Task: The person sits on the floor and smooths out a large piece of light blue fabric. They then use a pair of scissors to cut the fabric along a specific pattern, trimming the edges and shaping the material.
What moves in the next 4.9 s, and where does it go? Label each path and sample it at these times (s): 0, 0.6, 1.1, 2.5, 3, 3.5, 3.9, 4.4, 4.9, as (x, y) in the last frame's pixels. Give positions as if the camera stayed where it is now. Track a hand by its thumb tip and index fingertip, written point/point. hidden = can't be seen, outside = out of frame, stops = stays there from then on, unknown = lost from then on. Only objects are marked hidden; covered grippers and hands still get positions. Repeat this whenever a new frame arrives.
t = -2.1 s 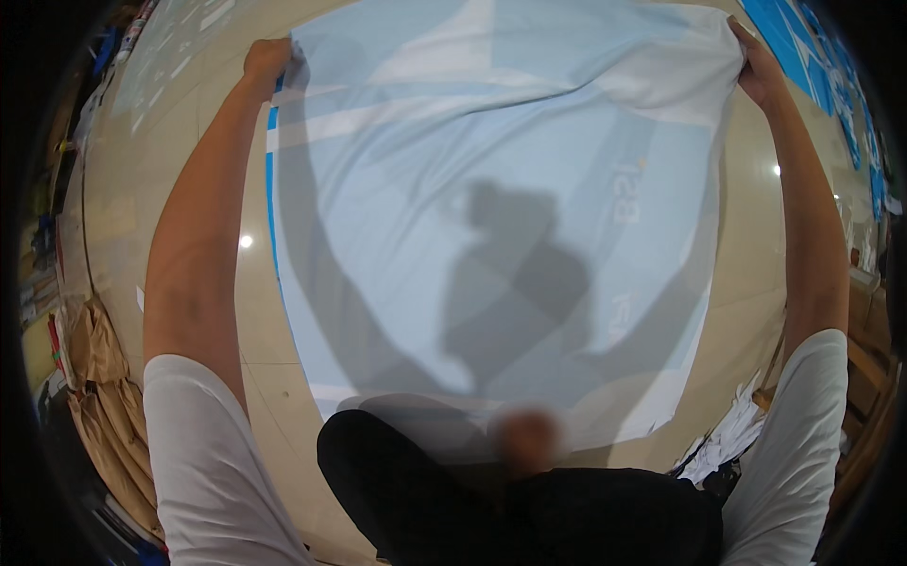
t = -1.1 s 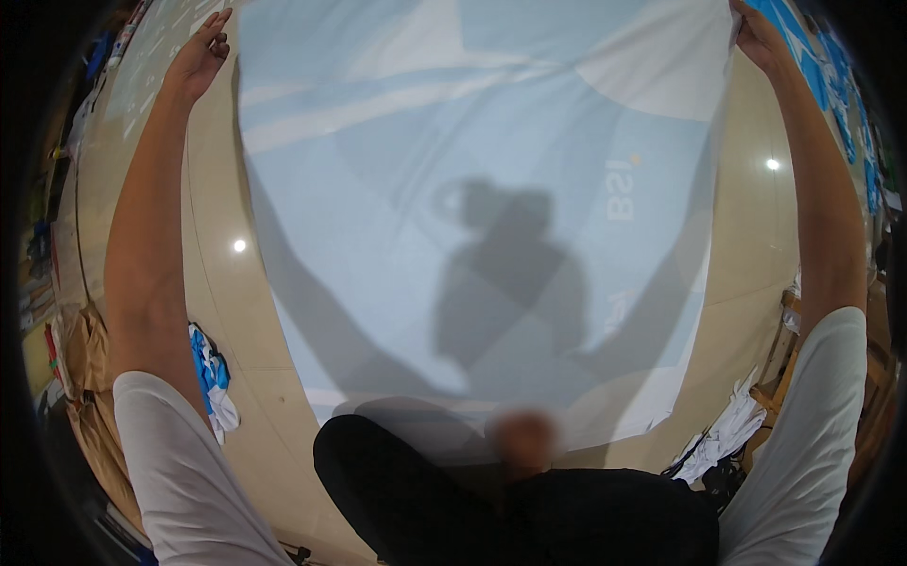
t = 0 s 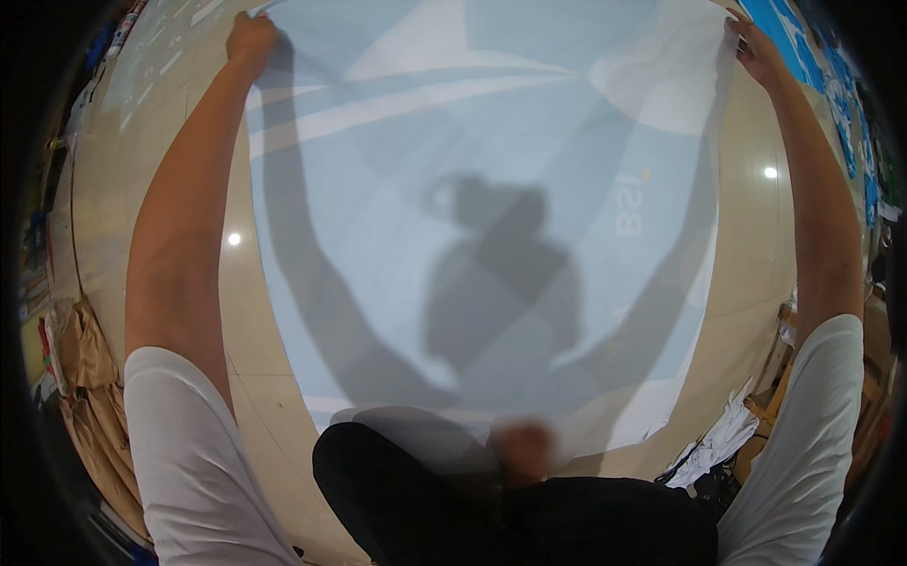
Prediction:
large light blue and white printed fabric: (489, 224) (470, 220) (476, 221) (483, 215) (478, 214) (477, 216) (477, 214) (479, 218) (480, 224)
left hand: (266, 9)/(247, 19) (255, 30)/(252, 46) (249, 34)/(248, 42) (254, 117)/(241, 127) (249, 89)/(234, 110) (245, 60)/(232, 75) (250, 57)/(236, 74) (248, 138)/(239, 148) (251, 177)/(240, 183)
right hand: (729, 18)/(722, 11) (646, 17)/(671, 17) (666, 8)/(677, 11) (695, 89)/(706, 101) (682, 62)/(699, 80) (664, 35)/(675, 44) (667, 34)/(680, 45) (688, 80)/(700, 87) (698, 115)/(712, 120)

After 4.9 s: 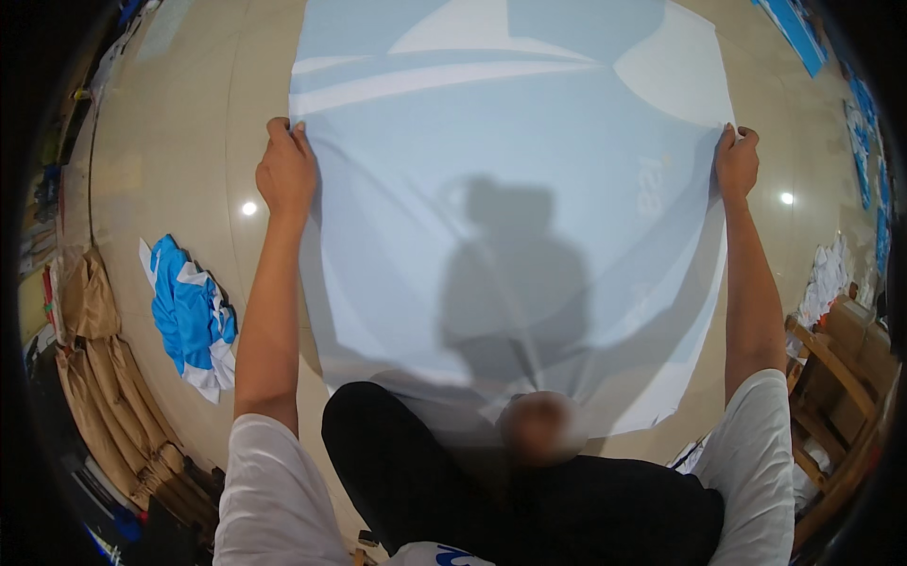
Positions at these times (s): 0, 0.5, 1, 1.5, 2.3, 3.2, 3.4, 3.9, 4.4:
large light blue and white printed fabric: (522, 195) (520, 198) (521, 203) (520, 195) (535, 213) (547, 236) (536, 252) (532, 269) (537, 266)
left hand: (300, 124)/(287, 129) (482, 191)/(459, 136) (360, 173)/(319, 144) (588, 140)/(573, 84) (498, 240)/(490, 185) (500, 318)/(511, 267) (473, 308)/(480, 256) (368, 315)/(359, 269) (346, 375)/(312, 354)
right hand: (729, 125)/(741, 132) (663, 145)/(694, 122) (645, 171)/(681, 145) (647, 173)/(684, 148) (586, 206)/(626, 163) (639, 268)/(679, 247) unknown

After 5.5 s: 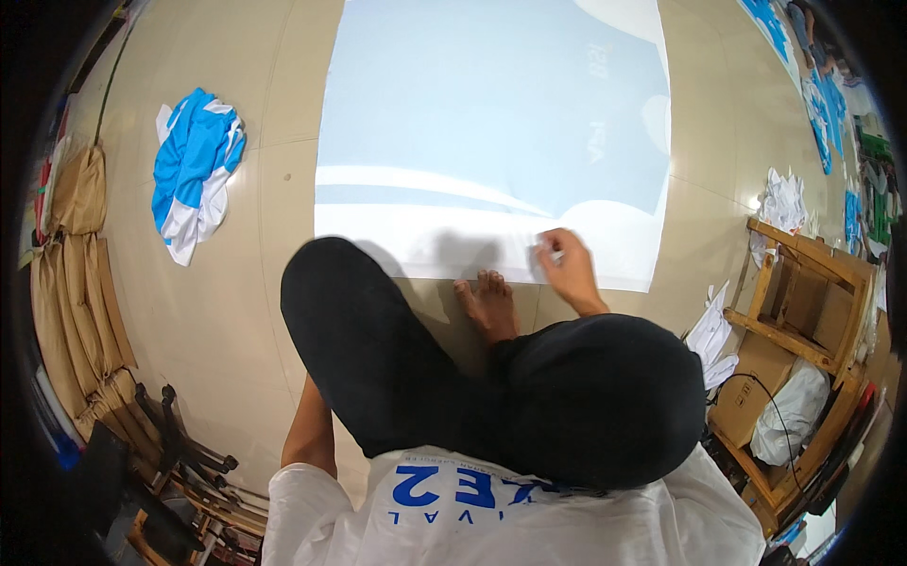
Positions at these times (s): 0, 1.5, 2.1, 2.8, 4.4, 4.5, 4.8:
left hand: (327, 312)/(308, 297) (326, 231)/(309, 235) (329, 236)/(316, 248) (322, 236)/(314, 247) (419, 202)/(399, 164) (434, 203)/(417, 164) (471, 233)/(464, 193)
right hand: (540, 249)/(545, 239) (653, 264)/(651, 269) (651, 266)/(654, 272) (664, 269)/(667, 272) (582, 225)/(596, 203) (567, 219)/(582, 194) (509, 241)/(520, 202)

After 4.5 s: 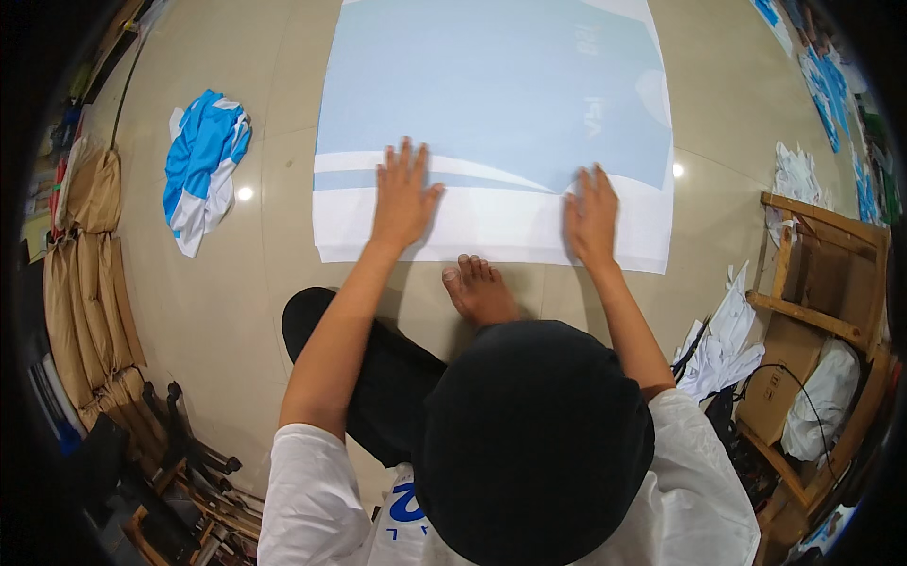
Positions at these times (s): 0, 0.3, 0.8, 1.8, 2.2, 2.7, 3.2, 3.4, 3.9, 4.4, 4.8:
left hand: (435, 187)/(416, 148) (474, 216)/(465, 175) (450, 211)/(425, 176) (348, 188)/(319, 173) (341, 189)/(314, 174) (324, 190)/(304, 187) (315, 185)/(310, 197) (311, 187)/(309, 200) (308, 191)/(307, 202) (305, 193)/(304, 205) (307, 199)/(304, 209)
right hand: (572, 199)/(586, 172) (513, 224)/(522, 184) (496, 234)/(502, 192) (514, 221)/(528, 182) (618, 202)/(648, 189) (656, 179)/(674, 179) (664, 169)/(672, 177) (669, 183)/(680, 190) (674, 194)/(682, 198) (672, 209)/(679, 214) (672, 216)/(678, 219)

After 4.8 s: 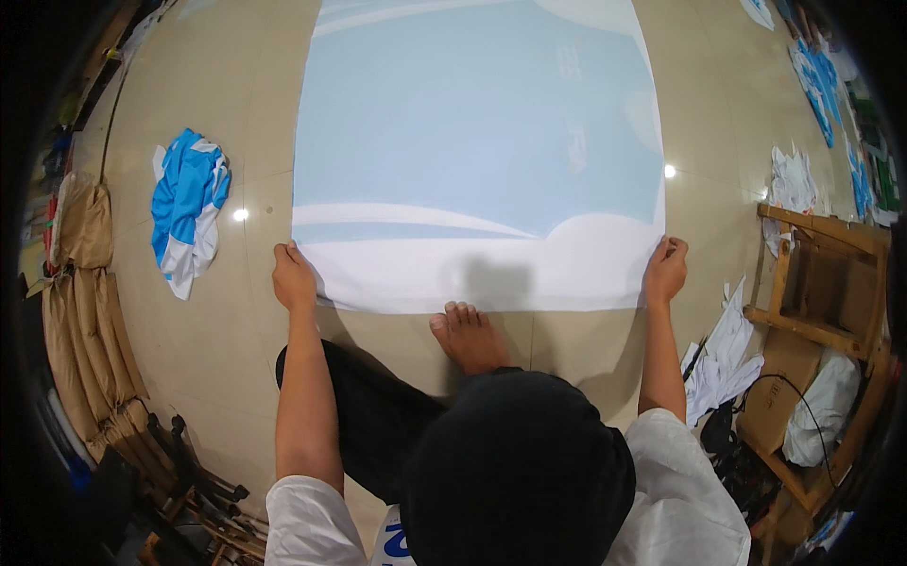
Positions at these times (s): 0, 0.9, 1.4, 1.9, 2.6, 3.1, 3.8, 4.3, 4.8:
large light blue and white printed fabric: (479, 127) (474, 96) (471, 104) (466, 103) (470, 116) (471, 112) (470, 136) (475, 131) (480, 136)
left hand: (291, 242)/(289, 252) (508, 75)/(494, 42) (407, 19)/outside (367, 20)/(351, 2) unknown
right hand: (665, 238)/(671, 240) (594, 134)/(616, 107) unknown

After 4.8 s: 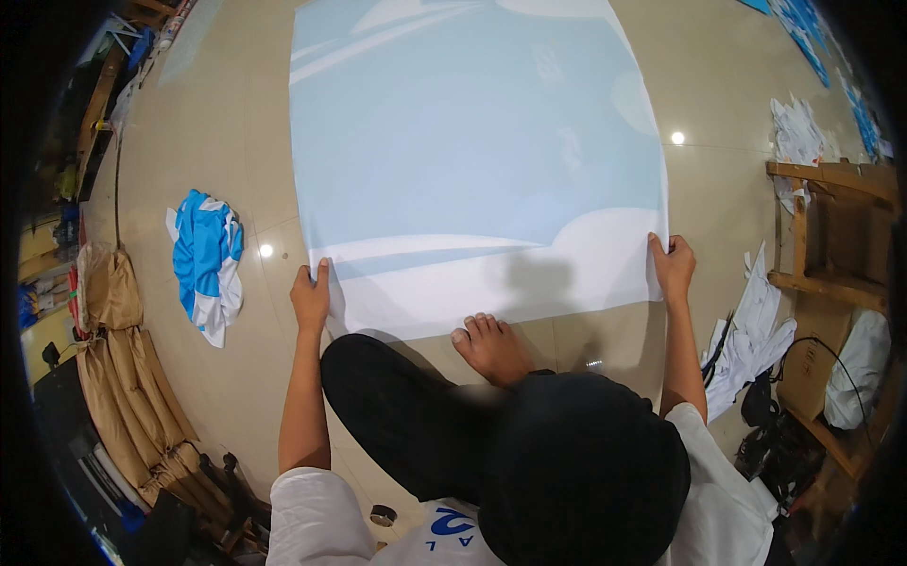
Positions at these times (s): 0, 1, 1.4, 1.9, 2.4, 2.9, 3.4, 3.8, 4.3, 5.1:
large light blue and white printed fabric: (471, 149) (473, 144) (464, 155) (472, 151) (471, 155) (481, 150) (521, 122) (525, 129) (541, 125) (548, 132)
left hand: (324, 263)/(315, 281) (318, 309)/(317, 323) (306, 310)/(308, 320) (304, 311)/(309, 321) (303, 311)/(309, 320) (335, 321)/(331, 336) (334, 272)/(330, 272) (412, 271)/(405, 260) (513, 327)/(502, 316) (533, 293)/(526, 286)
right hand: (651, 235)/(663, 248) (655, 263)/(660, 269) (641, 281)/(649, 280) (643, 286)/(653, 282) (643, 286)/(653, 284) (667, 263)/(674, 264) (739, 181)/(754, 185) (615, 263)/(629, 264) (523, 315)/(534, 326) (582, 329)/(581, 323)

